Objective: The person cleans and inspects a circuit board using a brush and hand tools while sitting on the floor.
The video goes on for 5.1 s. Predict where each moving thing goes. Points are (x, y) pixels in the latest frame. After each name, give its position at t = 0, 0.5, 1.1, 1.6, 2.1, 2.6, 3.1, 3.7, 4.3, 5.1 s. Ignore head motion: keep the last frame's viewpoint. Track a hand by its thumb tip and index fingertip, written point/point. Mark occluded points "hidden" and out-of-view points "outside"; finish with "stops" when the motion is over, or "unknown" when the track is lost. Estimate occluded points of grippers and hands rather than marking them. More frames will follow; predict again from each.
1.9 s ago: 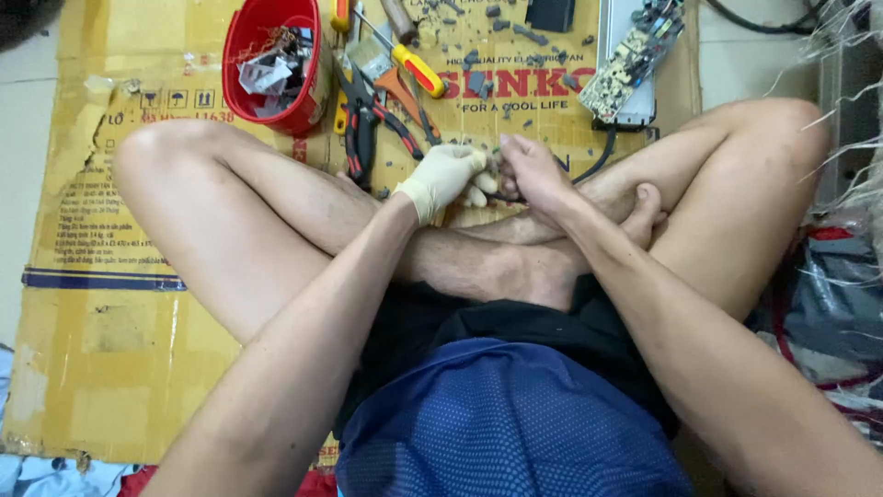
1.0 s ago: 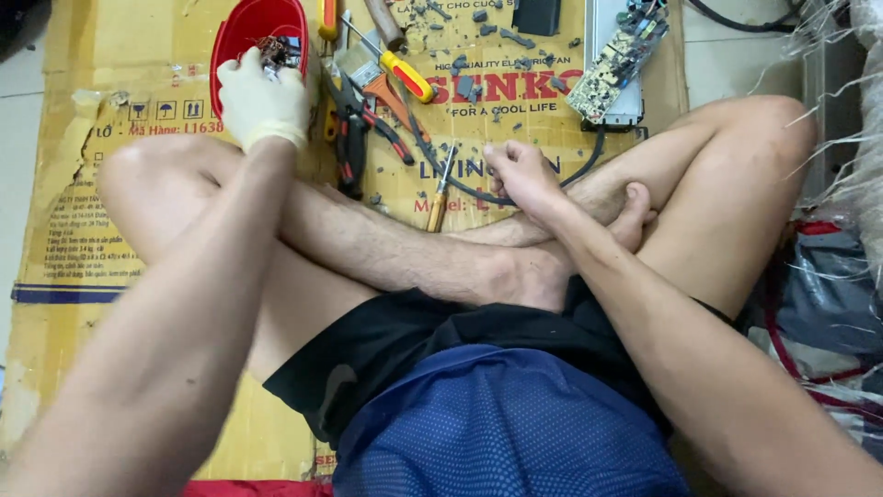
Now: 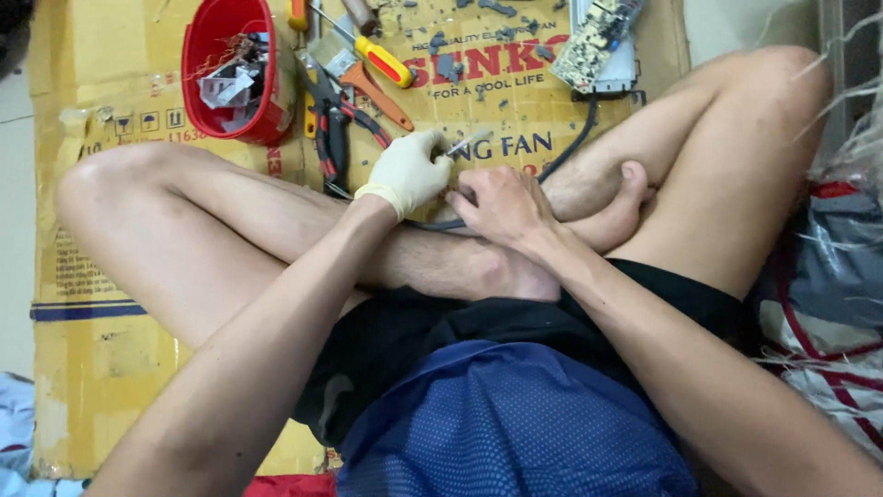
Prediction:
orange-handled paintbrush: (357, 76) (357, 76) (357, 76) (355, 73) (501, 129) (540, 121) (499, 97) (440, 77) (426, 143) (501, 25)
small amber-handled screwdriver: (453, 149) (418, 167) stops
red and black pliers: (334, 117) (363, 126) (313, 81) (317, 118) stops
left hand: (443, 159)/(446, 154) (359, 104)/(360, 97) (363, 120)/(344, 97) (390, 119)/(389, 105) (501, 120)/(491, 99) (530, 105)/(525, 99) (494, 80)/(483, 78) (420, 79)/(432, 67) (396, 131)/(423, 128) (483, 16)/(490, 6)
right hand: (455, 195)/(475, 211) (457, 200)/(473, 205) (460, 198)/(473, 206) (459, 198)/(472, 206) (451, 199)/(459, 199) (454, 204)/(475, 212) (446, 200)/(465, 217) (458, 203)/(473, 207) (469, 204)/(481, 209) (463, 200)/(472, 203)

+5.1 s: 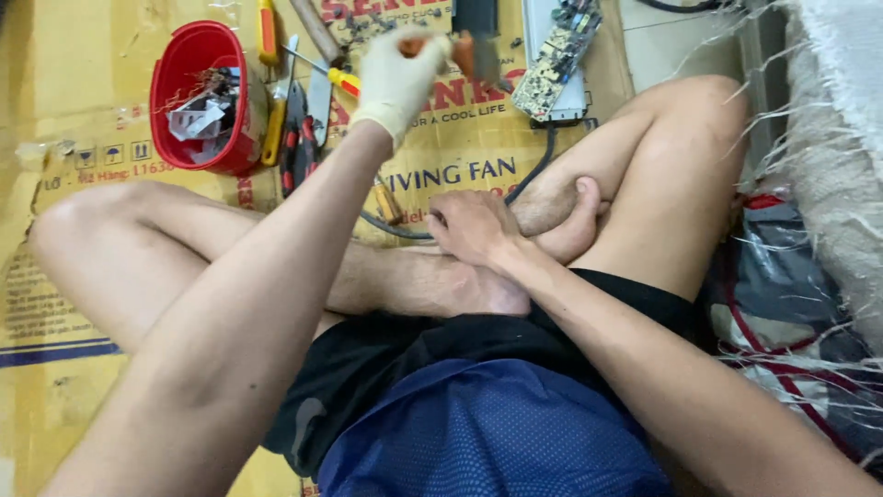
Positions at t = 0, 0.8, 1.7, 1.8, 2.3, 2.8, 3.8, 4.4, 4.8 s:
orange-handled paintbrush: (459, 54) (501, 44) (464, 106) (428, 68) (486, 43) (437, 12) (277, 118) (305, 108) (305, 108)
circuit board with attached lead: (556, 62) (556, 62) (556, 62) (556, 62) (556, 62) (556, 62) (512, 41) (430, 154) (430, 153)
small amber-handled screwdriver: (384, 197) (384, 197) (384, 197) (384, 197) (384, 197) (384, 197) (384, 197) (328, 169) (327, 172)
left hand: (443, 47)/(449, 38) (482, 36)/(491, 38) (445, 93)/(453, 89) (407, 69)/(419, 59) (461, 42)/(469, 33) (410, 1)/(420, 4) (322, 152)/(308, 119) (397, 191)/(363, 187) (399, 193)/(371, 194)
right hand: (434, 216)/(443, 219) (429, 216)/(444, 222) (442, 214)/(448, 217) (442, 212)/(451, 218) (438, 214)/(449, 214) (444, 209)/(454, 212) (511, 91)/(539, 23) (456, 159)/(466, 122) (439, 139)/(449, 140)

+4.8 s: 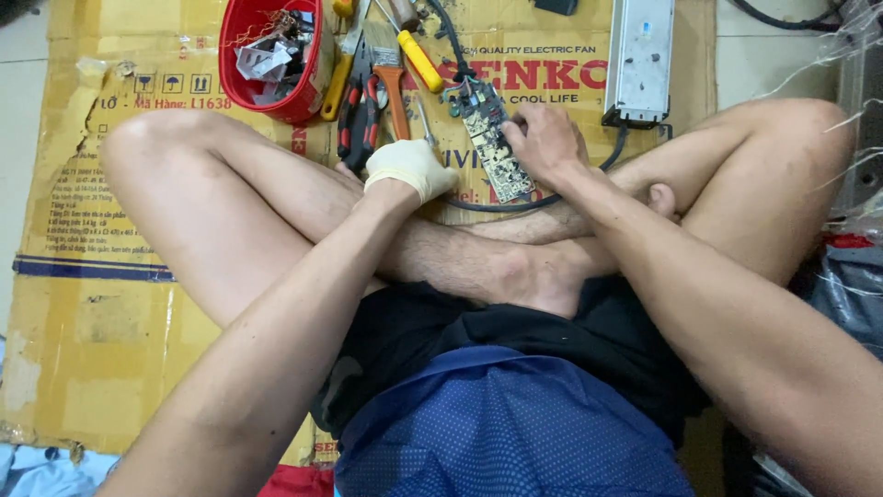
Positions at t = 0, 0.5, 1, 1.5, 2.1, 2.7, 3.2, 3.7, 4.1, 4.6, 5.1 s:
circuit board with attached lead: (490, 139) (524, 130) (514, 133) (514, 131) (508, 134) (472, 125) (516, 151) (509, 134) stops
small amber-handled screwdriver: (428, 135) (426, 123) (425, 113) (462, 138) (473, 133) hidden hidden (476, 138) (479, 133) (478, 139) (477, 147)
left hand: (457, 173)/(425, 170) (442, 155)/(422, 139) (431, 134)/(433, 135) (459, 153)/(461, 145) (468, 139)/(477, 133) (536, 133)/(532, 139) (501, 116)/(499, 117) (468, 152)/(475, 146) (459, 160)/(475, 132) (489, 112)/(481, 103) (461, 167)/(472, 147)
right hand: (503, 126)/(511, 130) (544, 125)/(553, 122) (550, 135)/(547, 118) (521, 153)/(526, 106) (512, 159)/(524, 113) (554, 106)/(540, 118) (521, 170)/(528, 122) (516, 162)/(527, 113) (515, 162)/(525, 115) (524, 144)/(529, 115) (515, 156)/(533, 123)

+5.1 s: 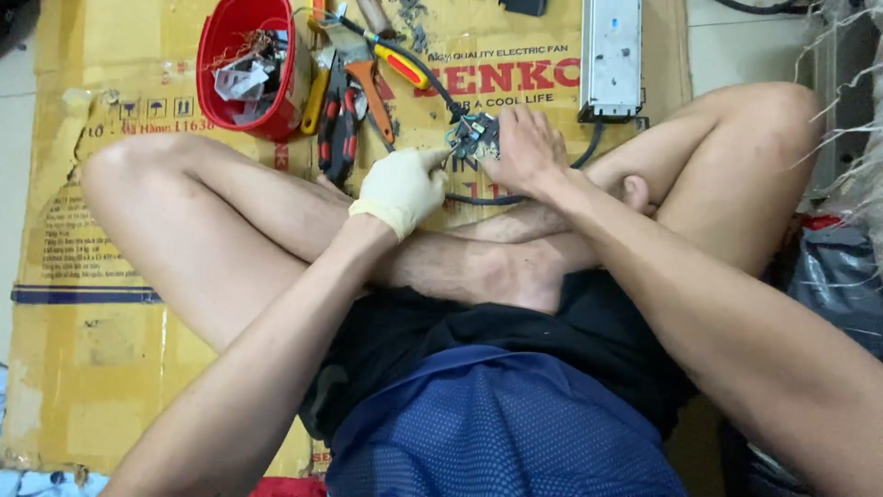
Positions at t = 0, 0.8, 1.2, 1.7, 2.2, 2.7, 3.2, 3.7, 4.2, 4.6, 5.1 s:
circuit board with attached lead: (481, 139) (494, 148) (500, 152) (498, 151) (485, 156) (481, 160) (477, 164) (476, 162) (467, 159) stops
small amber-handled screwdriver: (448, 155) (440, 154) (444, 148) (439, 142) (436, 151) (441, 146) (438, 150) (435, 154) (432, 158) (427, 159) hidden
left hand: (436, 175)/(446, 154) (439, 170)/(447, 160) (439, 168)/(446, 147) (432, 165)/(440, 143) (427, 165)/(439, 158) (425, 161)/(438, 158) (435, 159)/(440, 164) (440, 161)/(440, 166) (422, 171)/(432, 164) (421, 172)/(431, 167) (437, 174)/(441, 167)
right hand: (492, 158)/(507, 124) (451, 108)/(485, 93) (472, 99)/(489, 86) (481, 115)/(496, 104) (500, 157)/(501, 137) (497, 162)/(498, 142) (494, 165)/(494, 146) (491, 165)/(499, 151) (469, 175)/(483, 146) stops

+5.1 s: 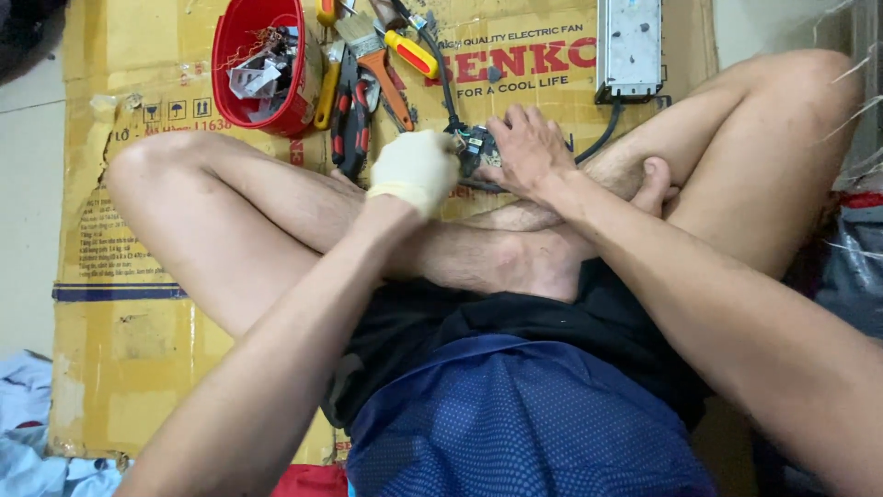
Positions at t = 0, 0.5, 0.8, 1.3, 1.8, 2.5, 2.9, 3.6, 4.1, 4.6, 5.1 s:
circuit board with attached lead: (481, 149) (481, 149) (480, 149) (479, 149) (482, 146) (479, 145) (478, 149) (497, 152) (504, 145) (498, 110) (494, 100)
small amber-handled screwdriver: hidden hidden hidden (431, 148) hidden hidden (434, 127) (425, 129) (426, 124) (419, 112) (470, 132)
left hand: (450, 163)/(455, 155) (500, 157)/(495, 160) (471, 148)/(475, 158) (418, 160)/(422, 152) (445, 149)/(453, 149) (448, 147)/(456, 147) (421, 139)/(430, 134) (412, 140)/(416, 140) (415, 132)/(413, 136) (415, 129)/(414, 116) (456, 153)/(468, 137)
right hand: (480, 165)/(497, 133) (487, 170)/(495, 139) (494, 170)/(494, 133) (483, 170)/(497, 131) (478, 166)/(498, 128) (479, 168)/(497, 130) (479, 170)/(494, 131) (457, 124)/(470, 120) (507, 36)/outside (526, 103)/(533, 107) (502, 154)/(518, 117)

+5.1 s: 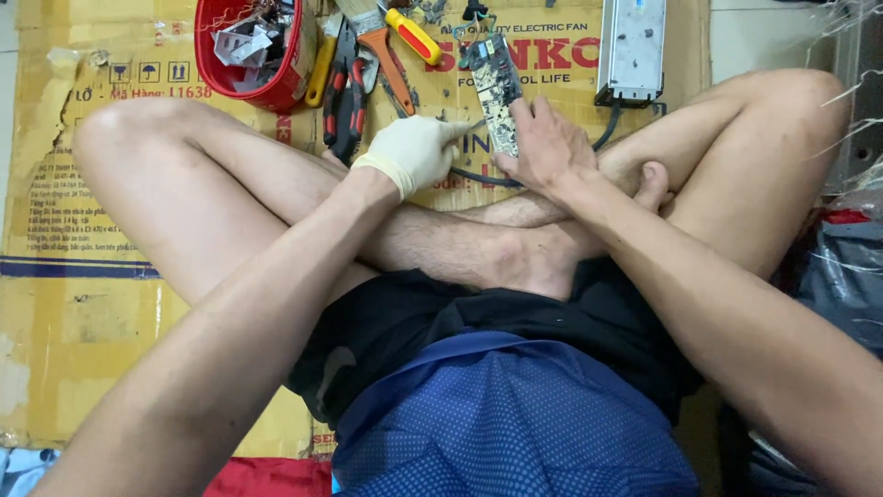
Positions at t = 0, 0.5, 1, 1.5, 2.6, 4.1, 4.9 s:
circuit board with attached lead: (498, 97) (499, 98) (494, 100) (514, 73) (502, 112) (485, 126) (487, 132)
small amber-handled screwdriver: (469, 127) (473, 119) (472, 125) (459, 70) (488, 117) (445, 106) hidden
left hand: (454, 147)/(466, 132) (452, 138)/(466, 123) (463, 144)/(470, 131) (442, 94)/(447, 81) (468, 139)/(473, 121) (431, 120)/(442, 106) (440, 114)/(428, 118)
right hand: (499, 152)/(518, 116) (507, 162)/(523, 129) (497, 162)/(519, 129) (536, 126)/(538, 123) (534, 127)/(524, 140) (512, 139)/(520, 125) (499, 140)/(500, 107)

